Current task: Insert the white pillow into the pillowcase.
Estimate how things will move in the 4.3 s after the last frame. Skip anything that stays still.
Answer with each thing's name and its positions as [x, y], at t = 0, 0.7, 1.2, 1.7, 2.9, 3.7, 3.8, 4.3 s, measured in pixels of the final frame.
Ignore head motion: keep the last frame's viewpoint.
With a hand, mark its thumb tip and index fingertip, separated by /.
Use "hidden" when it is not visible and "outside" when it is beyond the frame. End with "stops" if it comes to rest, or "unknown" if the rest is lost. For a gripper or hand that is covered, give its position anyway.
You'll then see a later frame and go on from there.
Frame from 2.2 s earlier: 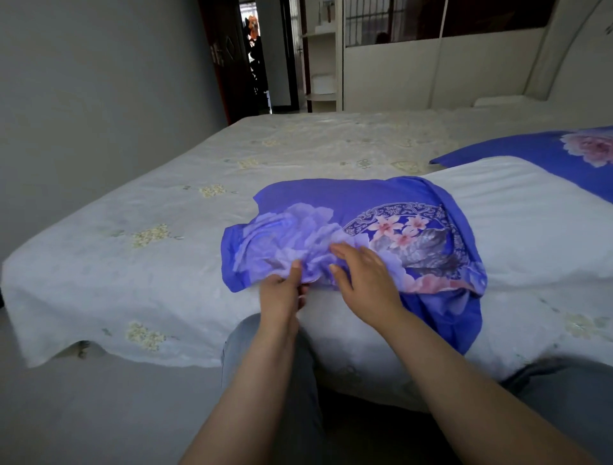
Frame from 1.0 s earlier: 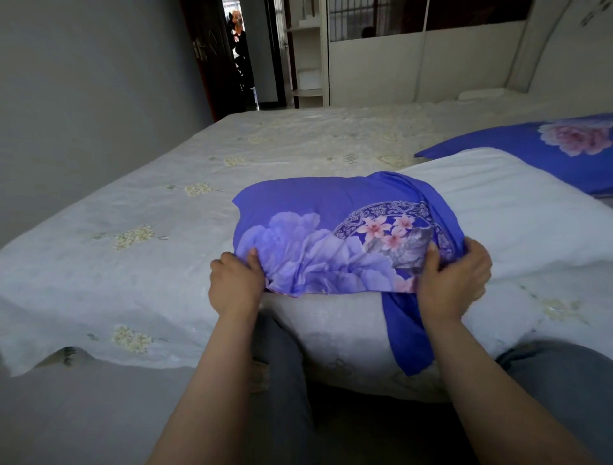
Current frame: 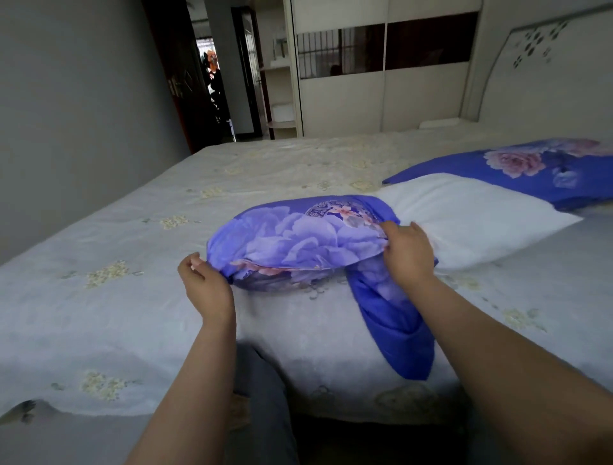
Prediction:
purple floral pillowcase: [316, 244] [312, 271] [314, 276] [309, 271] [318, 275] [324, 290] [322, 292] [324, 286]
white pillow: [460, 221] [442, 327] [466, 270] [466, 272] [408, 199] [400, 200] stops
left hand: [197, 261]/[200, 258] [269, 242]/[239, 227] [260, 234]/[261, 248] [313, 247]/[312, 256] [204, 210]/[212, 218] [234, 254]/[226, 254] [232, 257]/[228, 263] [227, 239]/[222, 243]
right hand: [392, 243]/[386, 231] [342, 201]/[348, 193] [303, 271]/[298, 226] [323, 252]/[309, 222] [233, 229]/[242, 224] [243, 255]/[242, 257] [245, 255]/[247, 261] [233, 264]/[233, 245]

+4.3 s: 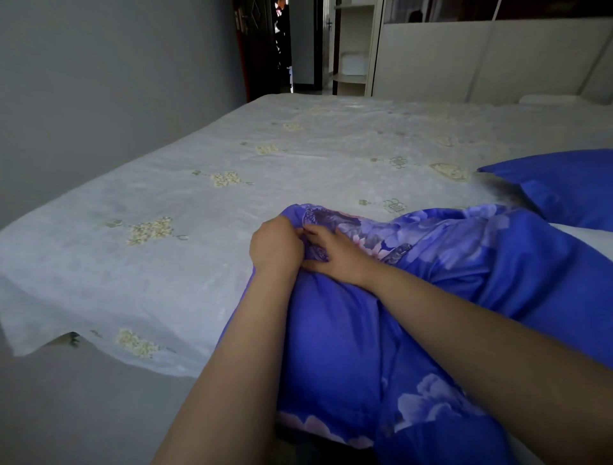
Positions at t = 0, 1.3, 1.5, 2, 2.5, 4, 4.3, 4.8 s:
purple floral pillowcase: [407, 316] [404, 318] [405, 318] [404, 315] [402, 315] [432, 324] [430, 322] [433, 319]
white pillow: [589, 238] [549, 444] [549, 444] [551, 437] [552, 436] outside outside outside
left hand: [290, 227]/[283, 230] [329, 259]/[328, 267] [332, 260]/[327, 273] [345, 265]/[335, 271] [345, 262]/[333, 271] [369, 267]/[355, 262] [394, 289]/[373, 302] [419, 264]/[441, 267]
right hand: [295, 263]/[296, 234] [360, 274]/[365, 267] [361, 272]/[363, 259] [362, 267]/[369, 260] [342, 233]/[350, 230] [391, 259]/[374, 260] [410, 267]/[423, 276] [447, 287]/[427, 248]

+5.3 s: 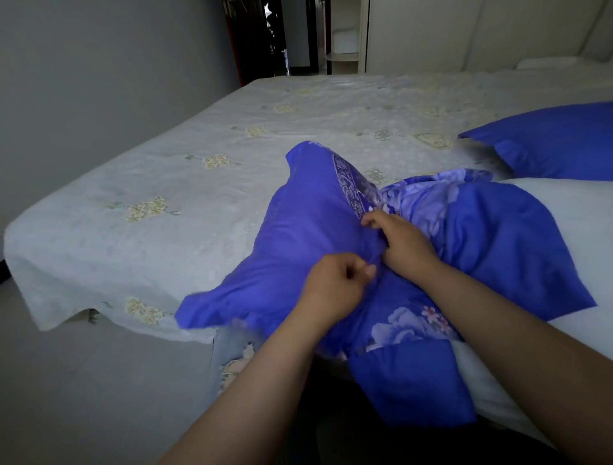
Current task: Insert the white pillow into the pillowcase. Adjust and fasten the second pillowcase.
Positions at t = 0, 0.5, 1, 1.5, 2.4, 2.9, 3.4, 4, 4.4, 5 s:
purple floral pillowcase: [378, 264] [377, 251] [374, 276] [335, 200] [338, 215] [359, 216] [344, 157] [342, 154] [357, 153] [397, 202]
white pillow: [575, 326] [575, 341] [604, 361] [530, 292] [557, 281] [594, 285] [494, 247] [390, 249] [399, 238] [417, 246]
left hand: [365, 261]/[363, 277] [341, 275]/[363, 271] [284, 232]/[239, 225] [228, 156]/[211, 165] [321, 275]/[297, 206] [295, 240]/[303, 218] [283, 118]/[283, 91] [381, 221]/[357, 202] [378, 229]/[335, 167] [399, 291]/[409, 282]
right hand: [384, 245]/[363, 223] [373, 268]/[366, 256] [446, 283]/[527, 285] [392, 220]/[416, 200] [506, 208]/[490, 204] [485, 190]/[573, 175] [419, 227]/[428, 220] [395, 179]/[416, 160] [465, 172]/[459, 165] [520, 267]/[541, 224]

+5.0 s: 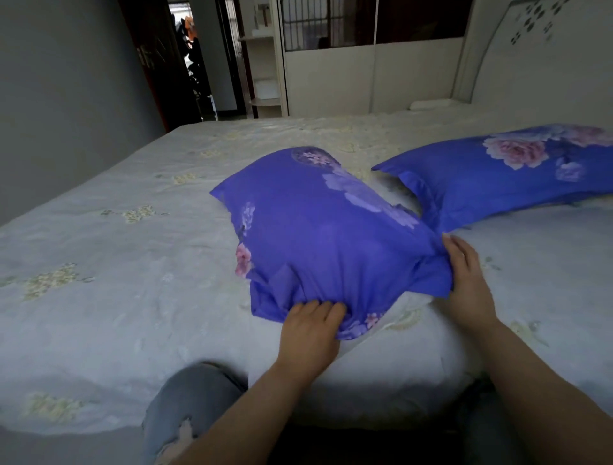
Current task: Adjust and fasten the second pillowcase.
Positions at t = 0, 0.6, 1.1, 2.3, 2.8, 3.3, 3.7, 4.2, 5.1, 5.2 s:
purple floral pillowcase: [321, 240] [330, 256] [327, 272] [320, 229] [316, 247] [329, 247] [326, 252] [323, 244] [308, 261] [308, 259]
white pillow: [345, 278] [330, 261] [327, 277] [320, 234] [316, 251] [329, 247] [326, 252] [323, 244] [308, 261] [308, 259]
left hand: [333, 326]/[342, 315] [345, 363]/[341, 357] [332, 410]/[332, 395] [254, 237]/[243, 228] [220, 298]/[208, 294] [245, 270]/[243, 250] [335, 292]/[315, 248] [303, 326]/[318, 295] [337, 376]/[306, 382] [336, 382]/[305, 387]
right hand: [430, 282]/[439, 243] [480, 300]/[472, 291] [368, 264]/[376, 235] [381, 250]/[416, 243] [357, 270]/[354, 241] [407, 272]/[438, 288] [435, 317]/[461, 314] [354, 286]/[359, 261] [327, 294]/[346, 249] [329, 304]/[349, 258]

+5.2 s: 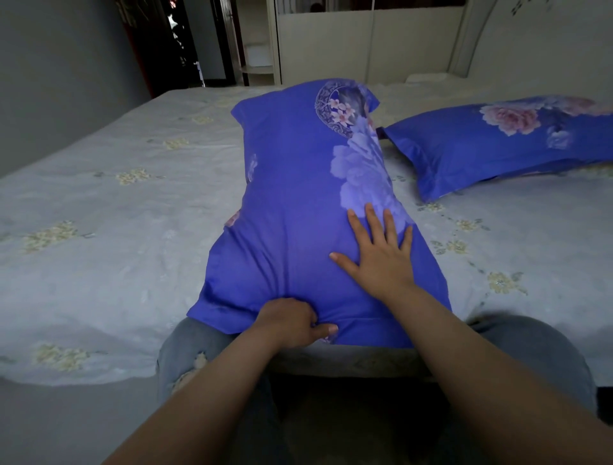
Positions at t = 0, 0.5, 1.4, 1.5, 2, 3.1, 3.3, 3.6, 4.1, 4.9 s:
purple floral pillowcase: [311, 211] [315, 212] [322, 195] [325, 185] [348, 172] [253, 134] [292, 134] [304, 148] [304, 159] [309, 178]
white pillow: [311, 211] [316, 212] [323, 194] [326, 184] [372, 198] [277, 200] [314, 202] [331, 219] [326, 225] [337, 245]
left hand: [337, 322]/[308, 328] [347, 303]/[323, 295] [280, 244]/[281, 244] [299, 220]/[304, 214] [289, 270]/[285, 264] [238, 245]/[226, 197] [268, 251]/[271, 204] [281, 249]/[277, 213] [286, 178]/[284, 167] [279, 204]/[280, 202]
right hand: [332, 252]/[350, 211] [346, 259]/[349, 231] [371, 219]/[376, 208] [366, 197]/[370, 186] [339, 223]/[338, 201] [341, 209]/[337, 201] [383, 207]/[383, 193] [374, 197]/[378, 169] [308, 221]/[306, 200] [401, 203]/[404, 206]

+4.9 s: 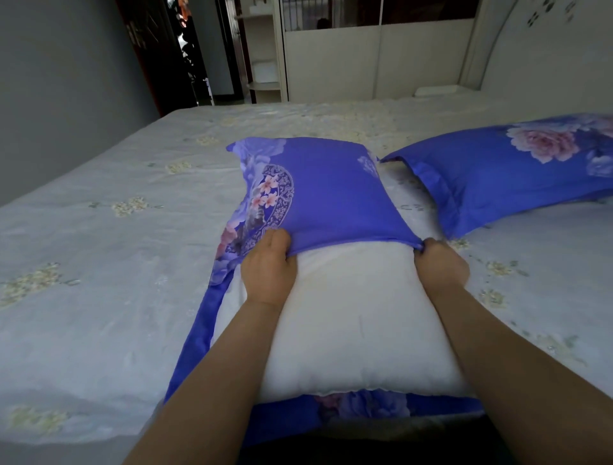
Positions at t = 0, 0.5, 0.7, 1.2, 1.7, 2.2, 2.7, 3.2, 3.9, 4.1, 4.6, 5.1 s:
purple floral pillowcase: [316, 211] [308, 203] [312, 207] [321, 197] [313, 206] [303, 208] [316, 217] stops
white pillow: [350, 297] [333, 294] [341, 298] [346, 285] [335, 293] [339, 288] [373, 293] [386, 289] [382, 288] [348, 290] [330, 287] [337, 282]
left hand: [282, 253]/[283, 250] [292, 235]/[293, 227] [272, 248]/[277, 237] [236, 262]/[234, 255] [217, 304]/[212, 323] [212, 357]/[196, 316] [269, 296]/[282, 276] [355, 256]/[334, 236] [378, 272]/[375, 261] [373, 295]/[367, 281] [315, 305]/[320, 251] [333, 319]/[329, 268]
right hand: [424, 245]/[426, 247] [340, 226]/[341, 211] [420, 230]/[419, 224] [453, 226]/[447, 220] [260, 389]/[243, 302] [250, 350]/[250, 287] [294, 364]/[319, 320] [357, 338]/[375, 310] [467, 312]/[453, 287] [393, 264]/[374, 253] [315, 261]/[321, 241] [325, 248]/[331, 235]

